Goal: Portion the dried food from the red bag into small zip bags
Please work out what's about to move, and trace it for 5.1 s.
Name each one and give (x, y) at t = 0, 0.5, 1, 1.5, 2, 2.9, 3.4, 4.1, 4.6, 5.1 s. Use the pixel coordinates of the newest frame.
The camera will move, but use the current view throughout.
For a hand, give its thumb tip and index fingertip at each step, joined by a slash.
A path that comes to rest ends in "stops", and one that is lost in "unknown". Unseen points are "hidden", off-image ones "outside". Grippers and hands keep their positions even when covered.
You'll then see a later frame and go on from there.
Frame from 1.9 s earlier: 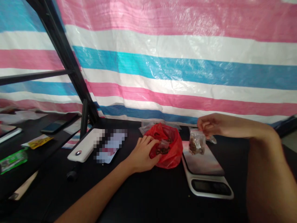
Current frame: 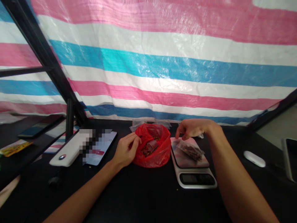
small clear zip bag: (190, 151) (190, 150) (180, 147) (142, 141) (134, 137) (135, 139) (135, 138) (191, 142) (189, 148) (189, 148)
small clear plastic scoop cup: (152, 146) (152, 146) (152, 146) (149, 146) (147, 147) (142, 131) (146, 137) (150, 145) stops
left hand: (138, 137)/(140, 146) (138, 136)/(140, 146) (139, 138)/(141, 143) (146, 138)/(143, 129) (137, 136)/(135, 131) (142, 139)/(138, 127) (143, 139)/(135, 127) (142, 140)/(142, 131) (135, 136)/(137, 129) (130, 134)/(133, 128)
right hand: (185, 141)/(177, 140) (185, 140)/(179, 143) (185, 137)/(184, 140) (148, 129)/(140, 130) (151, 150)/(145, 150) (148, 131)/(136, 129) (145, 141)/(140, 140) (189, 133)/(188, 135) (190, 134)/(181, 133) unknown

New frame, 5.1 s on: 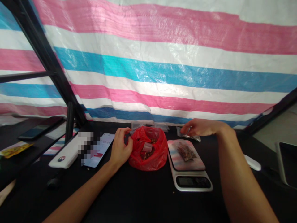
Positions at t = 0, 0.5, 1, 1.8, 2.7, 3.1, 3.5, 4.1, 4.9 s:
small clear zip bag: (185, 152) (185, 152) (176, 142) (133, 139) (142, 144) (142, 146) (168, 126) (184, 133) (184, 133)
red plastic bag of dried food: (148, 149) (148, 149) (148, 149) (148, 149) (148, 149) (148, 149) (148, 149) (142, 152) (142, 155)
left hand: (129, 137)/(131, 131) (128, 137)/(131, 132) (132, 138)/(133, 132) (133, 134)/(135, 138) (138, 138)/(139, 139) (140, 139)/(140, 142) (135, 136)/(137, 130) (126, 143)/(133, 134) (130, 141)/(135, 138)

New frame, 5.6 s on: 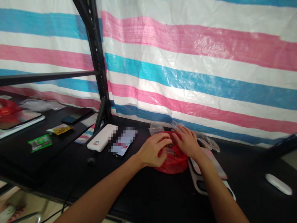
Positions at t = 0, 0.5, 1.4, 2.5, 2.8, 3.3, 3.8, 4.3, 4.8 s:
small clear zip bag: (175, 126) (160, 131) (155, 134) (157, 135) (156, 135) (154, 133) (157, 134) (158, 138) (159, 140)
red plastic bag of dried food: (172, 155) (172, 155) (170, 153) (173, 146) (172, 147) (171, 146) (169, 148) stops
small clear plastic scoop cup: hidden hidden (172, 147) (174, 146) (170, 147) (166, 143) (169, 133) (165, 137) (164, 139)
left hand: (164, 148)/(172, 143) (165, 141)/(161, 123) (154, 138)/(157, 131) (160, 144)/(164, 135) (160, 145)/(165, 137) (164, 141)/(165, 132) (161, 136)/(160, 132) (161, 141)/(161, 136) (160, 142)/(163, 138)
right hand: (174, 134)/(172, 131) (165, 143)/(160, 141) (172, 150)/(169, 144) (177, 149)/(173, 144) (169, 148)/(167, 143) (169, 146)/(166, 143) (171, 138)/(168, 132) (165, 141)/(163, 134) (165, 141)/(161, 134)

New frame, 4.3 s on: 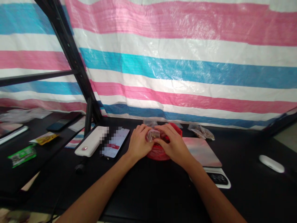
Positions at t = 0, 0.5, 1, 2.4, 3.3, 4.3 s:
small clear zip bag: (150, 135) (150, 137) (147, 134) (144, 131) (148, 133) hidden
red plastic bag of dried food: (161, 144) (161, 144) (161, 144) (162, 137) stops
small clear plastic scoop cup: (155, 134) (154, 135) (162, 129) (172, 130) (171, 137) (168, 143)
left hand: (153, 138)/(153, 133) (152, 139)/(155, 134) (156, 134)/(153, 134) (146, 134)/(148, 130) (147, 139)/(149, 131) unknown
right hand: (156, 138)/(153, 130) (155, 138)/(151, 131) (166, 132)/(159, 125) (177, 137)/(169, 127) (177, 141)/(169, 134) (175, 148)/(167, 141)

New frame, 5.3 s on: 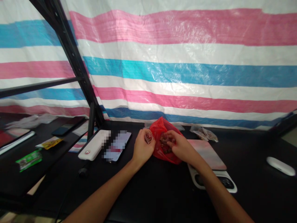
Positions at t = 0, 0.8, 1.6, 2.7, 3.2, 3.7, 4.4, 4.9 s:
small clear plastic scoop cup: (165, 139) (167, 129) (169, 140) (159, 143) (161, 133) (155, 139) (166, 135) (165, 144)
left hand: (152, 140)/(152, 136) (157, 139)/(153, 137) (153, 139)/(151, 131) (151, 133)/(149, 131) (154, 134)/(150, 129) (158, 140)/(155, 130) (155, 134)/(149, 128) (151, 132)/(146, 127)
right hand: (168, 142)/(162, 137) (171, 132)/(161, 126) (173, 144)/(168, 138) (162, 144)/(158, 141) (163, 135)/(160, 131) (160, 139)/(150, 136) (169, 138)/(164, 132) (149, 193)/(139, 194)

